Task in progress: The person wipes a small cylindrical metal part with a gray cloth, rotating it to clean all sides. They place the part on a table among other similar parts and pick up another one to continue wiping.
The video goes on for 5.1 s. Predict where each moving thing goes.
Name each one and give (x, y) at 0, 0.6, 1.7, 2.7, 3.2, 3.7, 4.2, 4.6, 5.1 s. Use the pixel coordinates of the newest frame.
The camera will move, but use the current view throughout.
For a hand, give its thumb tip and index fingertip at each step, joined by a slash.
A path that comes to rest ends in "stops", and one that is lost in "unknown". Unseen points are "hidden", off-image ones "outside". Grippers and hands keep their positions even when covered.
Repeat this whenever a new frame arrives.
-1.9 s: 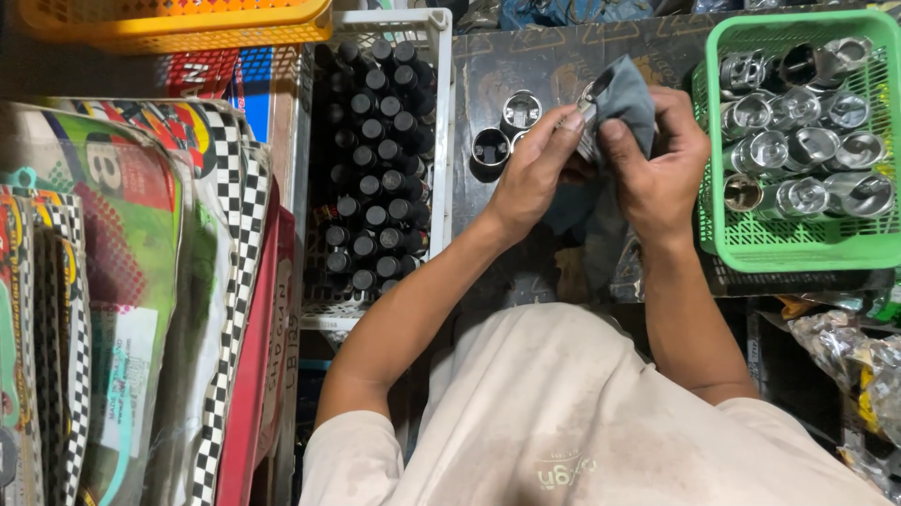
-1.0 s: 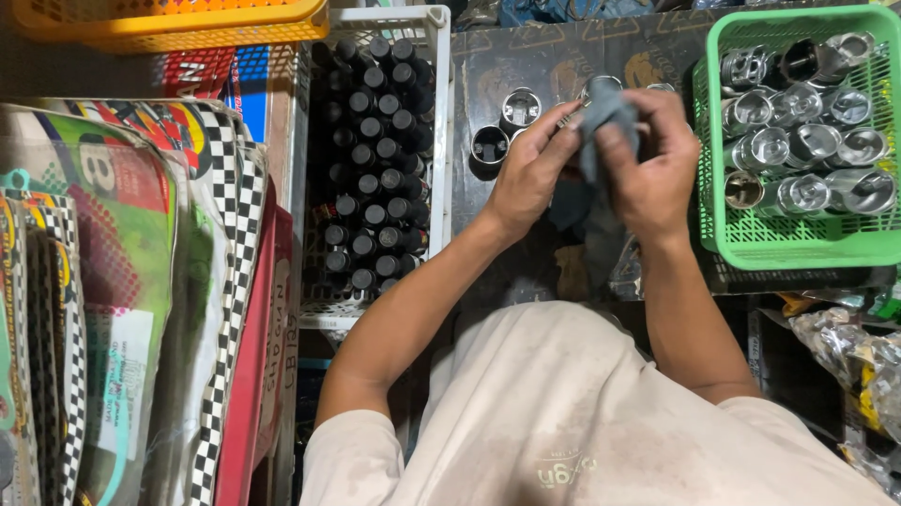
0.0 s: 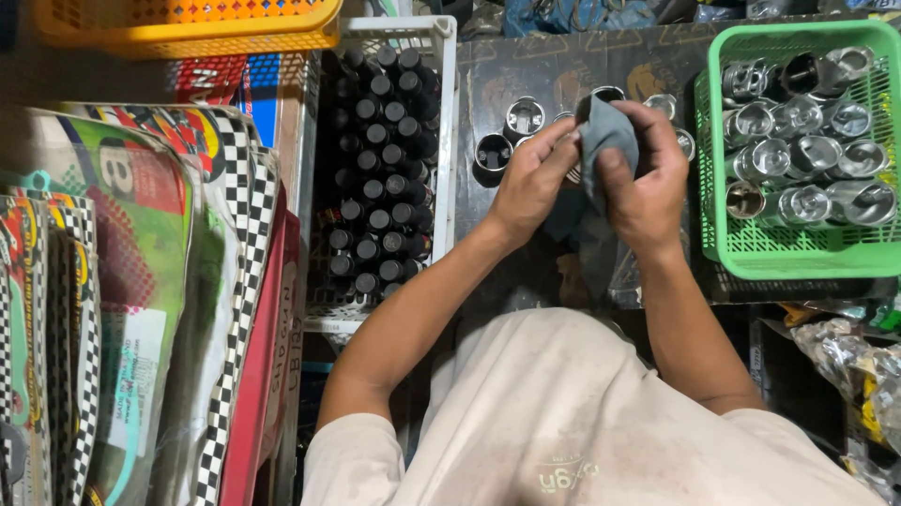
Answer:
gray cloth: (605, 141) (601, 144) (610, 170) (605, 151) (600, 159) (628, 148) (636, 123) (631, 132) (634, 150)
silver metal piston: (579, 141) (577, 130) (601, 117) (584, 123) (588, 118) (608, 116) stops
left hand: (578, 141)/(596, 116) (572, 134)/(598, 113) (593, 134)/(606, 102) (590, 130)/(603, 99) (590, 130)/(605, 98) (609, 132)/(617, 92) (602, 129)/(612, 87) (614, 143)/(617, 90) (602, 121)/(623, 96)
right hand: (592, 155)/(608, 104) (584, 156)/(597, 124) (628, 118)/(616, 116) (612, 130)/(627, 93) (603, 141)/(622, 93) (649, 110)/(646, 90) (636, 125)/(642, 82) (638, 129)/(639, 83) (652, 122)/(652, 63)

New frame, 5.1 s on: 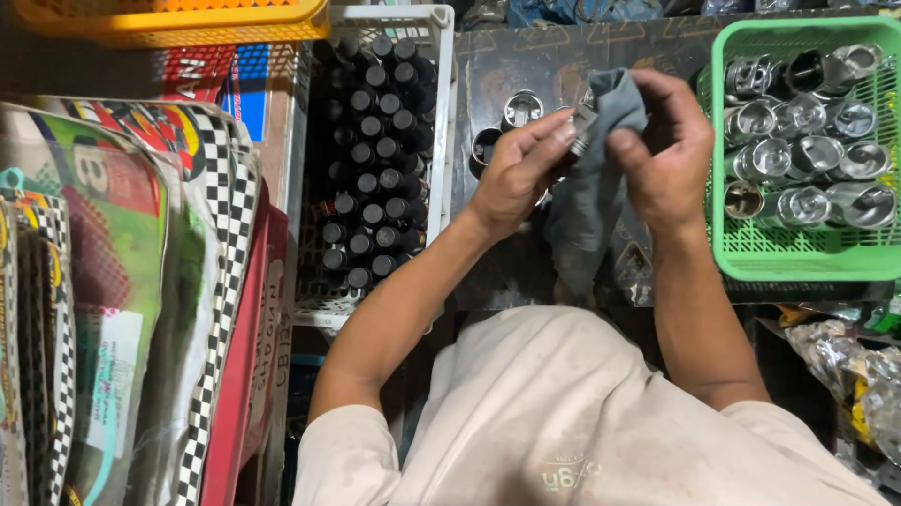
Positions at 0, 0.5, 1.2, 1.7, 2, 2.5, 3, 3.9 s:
gray cloth: (598, 169) (601, 159) (604, 152) (607, 174) (623, 167) (599, 162) (625, 159) (596, 157)
silver metal piston: (581, 129) (582, 136) (586, 133) (578, 131) (579, 133) (574, 149) (574, 134) (571, 148)
left hand: (569, 137)/(594, 110) (568, 137)/(596, 114) (585, 168)/(598, 120) (589, 160)/(582, 95) (591, 175)/(579, 100) (567, 183)/(587, 120) (587, 167)/(565, 104) (604, 186)/(582, 119)
right hand: (612, 143)/(620, 79) (607, 162)/(617, 83) (606, 154)/(610, 91) (618, 133)/(631, 125) (664, 123)/(656, 129) (604, 134)/(601, 118) (641, 113)/(641, 126) (599, 152)/(602, 128)

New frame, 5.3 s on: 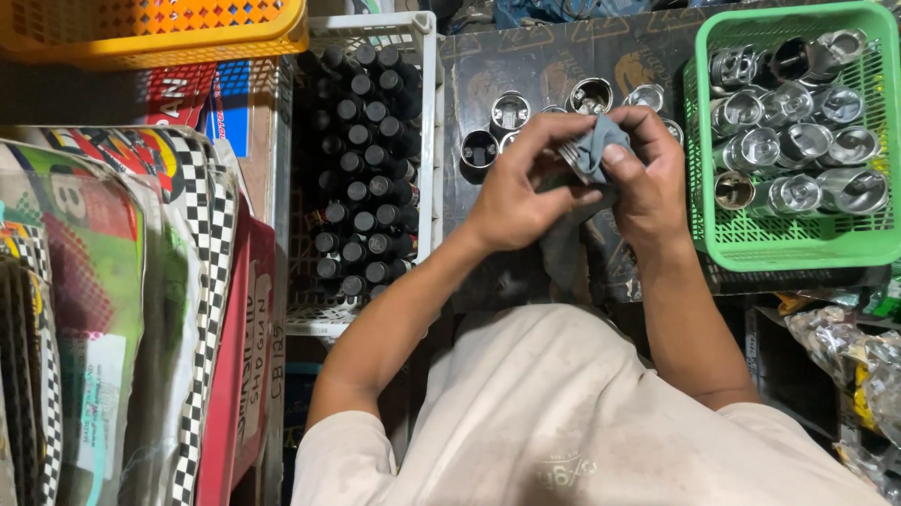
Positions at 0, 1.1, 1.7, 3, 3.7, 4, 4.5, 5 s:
gray cloth: (600, 152) (600, 145) (602, 157) (615, 177) (583, 169) (580, 170) (585, 184) (584, 190)
silver metal piston: (579, 152) (573, 146) (577, 140) (573, 146) (558, 159) (552, 161) (569, 162) (570, 157)
left hand: (588, 192)/(594, 124) (601, 183)/(582, 107) (594, 178)/(577, 109) (583, 176)/(569, 108) (590, 164)/(572, 118) (588, 166)/(570, 120) (589, 179)/(581, 125) (585, 181)/(579, 131)
right hand: (605, 154)/(601, 125) (590, 147)/(591, 123) (589, 158)/(586, 147) (655, 144)/(628, 121) (564, 165)/(575, 133) (570, 163)/(571, 140) (594, 139)/(584, 170) (600, 138)/(590, 177)

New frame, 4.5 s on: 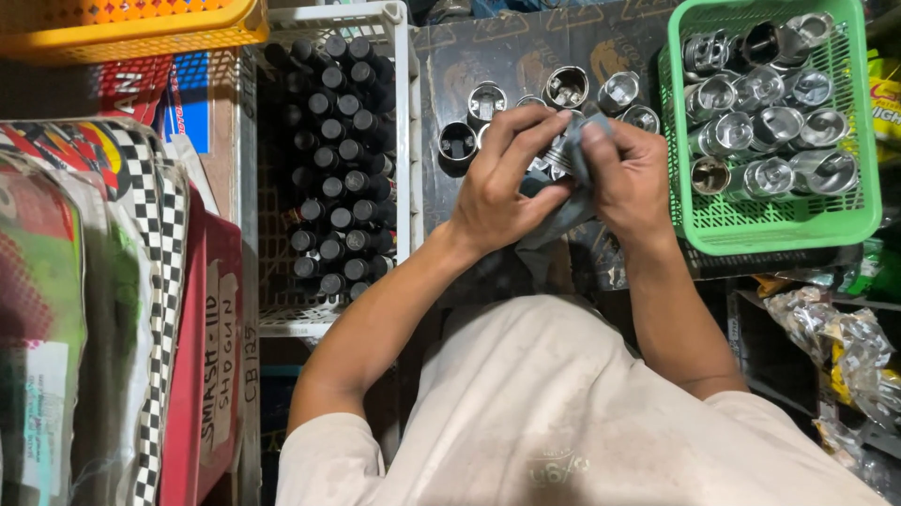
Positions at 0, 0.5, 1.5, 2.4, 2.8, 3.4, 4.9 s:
gray cloth: (574, 176) (573, 182) (574, 190) (583, 200) (586, 178) (589, 171) (574, 159)
silver metal piston: (558, 153) (559, 148) (563, 148) (576, 147) (573, 143) (558, 141) (548, 143)
left hand: (578, 170)/(568, 115) (574, 172)/(567, 121) (577, 173)/(567, 123) (583, 184)/(570, 109) (588, 188)/(572, 105) (585, 184)/(555, 102) (572, 183)/(564, 109)
right hand: (582, 130)/(573, 161) (588, 129)/(580, 169) (591, 131)/(580, 171) (611, 145)/(591, 170) (583, 154)/(602, 115) (577, 154)/(587, 138) (561, 138)/(575, 121)

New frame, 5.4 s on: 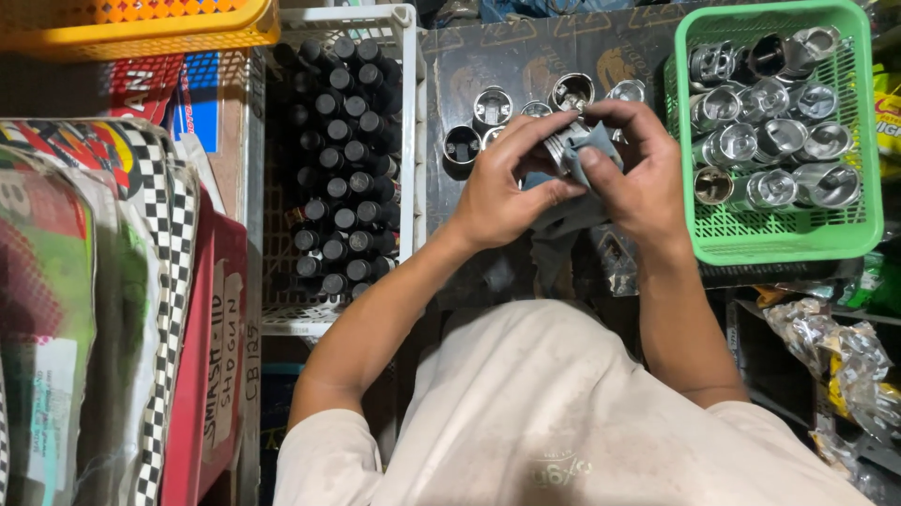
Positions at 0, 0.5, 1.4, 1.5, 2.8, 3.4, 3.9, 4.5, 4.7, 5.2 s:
gray cloth: (584, 171) (588, 176) (586, 167) (583, 167) (590, 176) (588, 184) (609, 177) (746, 251) (758, 260) (734, 262)
silver metal piston: (566, 145) (568, 141) (557, 141) (557, 141) (563, 141) (559, 152) (572, 156) (705, 201) (737, 204) (700, 190)
left hand: (586, 192)/(572, 111) (568, 185)/(560, 92) (582, 180)/(554, 103) (583, 180)/(557, 108) (573, 162)/(559, 113) (576, 176)/(563, 125) (593, 189)/(598, 108) (757, 220)/(770, 168) (773, 222)/(785, 178) (752, 237)/(753, 219)
right hand: (573, 158)/(584, 114) (585, 158)/(590, 111) (578, 147)/(605, 135) (576, 149)/(598, 136) (588, 147)/(596, 138) (583, 142)/(599, 126) (609, 160)/(622, 143) (752, 224)/(771, 207) (788, 227)/(796, 214) (751, 228)/(751, 215)

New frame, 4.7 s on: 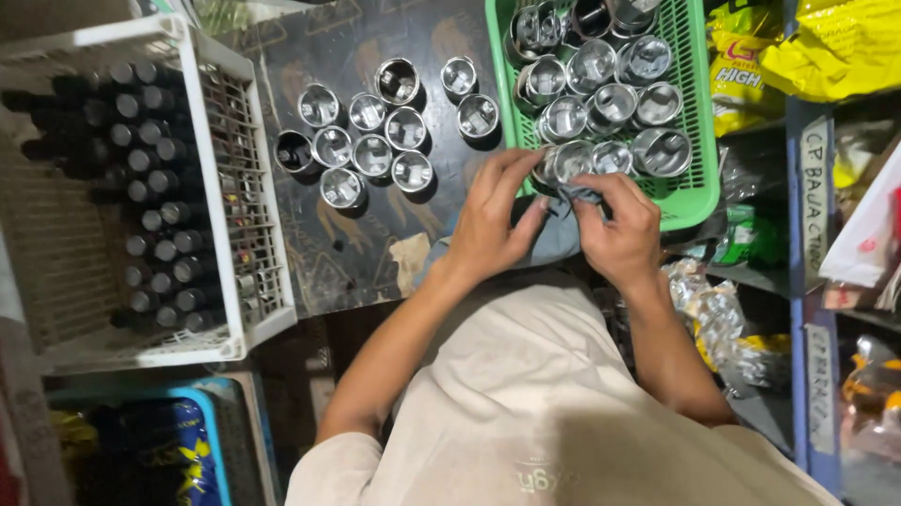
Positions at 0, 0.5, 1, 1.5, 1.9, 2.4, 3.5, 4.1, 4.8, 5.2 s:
gray cloth: (549, 236) (551, 233) (530, 231) (446, 228) (412, 245) (401, 196) (340, 223) (285, 227) (375, 188) (407, 179)
silver metal piston: (566, 164) (540, 150) (540, 150) (540, 150) (540, 150) (540, 150) (540, 150) (540, 150) (540, 150) hidden
silver metal piston: (341, 187) (341, 187) (341, 187) (341, 187) (341, 177) (356, 186) (349, 185) (347, 186) (392, 154) (406, 156)
left hand: (546, 197)/(542, 152) (550, 210)/(549, 189) (528, 216)/(529, 197) (378, 215)/(360, 191) (334, 195)/(271, 170) (302, 214)/(289, 173) (271, 209)/(269, 157) (289, 222)/(293, 179) (334, 176)/(361, 151) (350, 179)/(376, 152)
right hand: (576, 197)/(574, 184) (563, 195)/(561, 181) (549, 192)/(542, 175) (488, 181)/(483, 169) (416, 233)/(425, 236) (439, 151)/(419, 147) (337, 204)/(319, 186) (267, 217)/(290, 226) (356, 190)/(368, 182) (388, 182)/(390, 172)

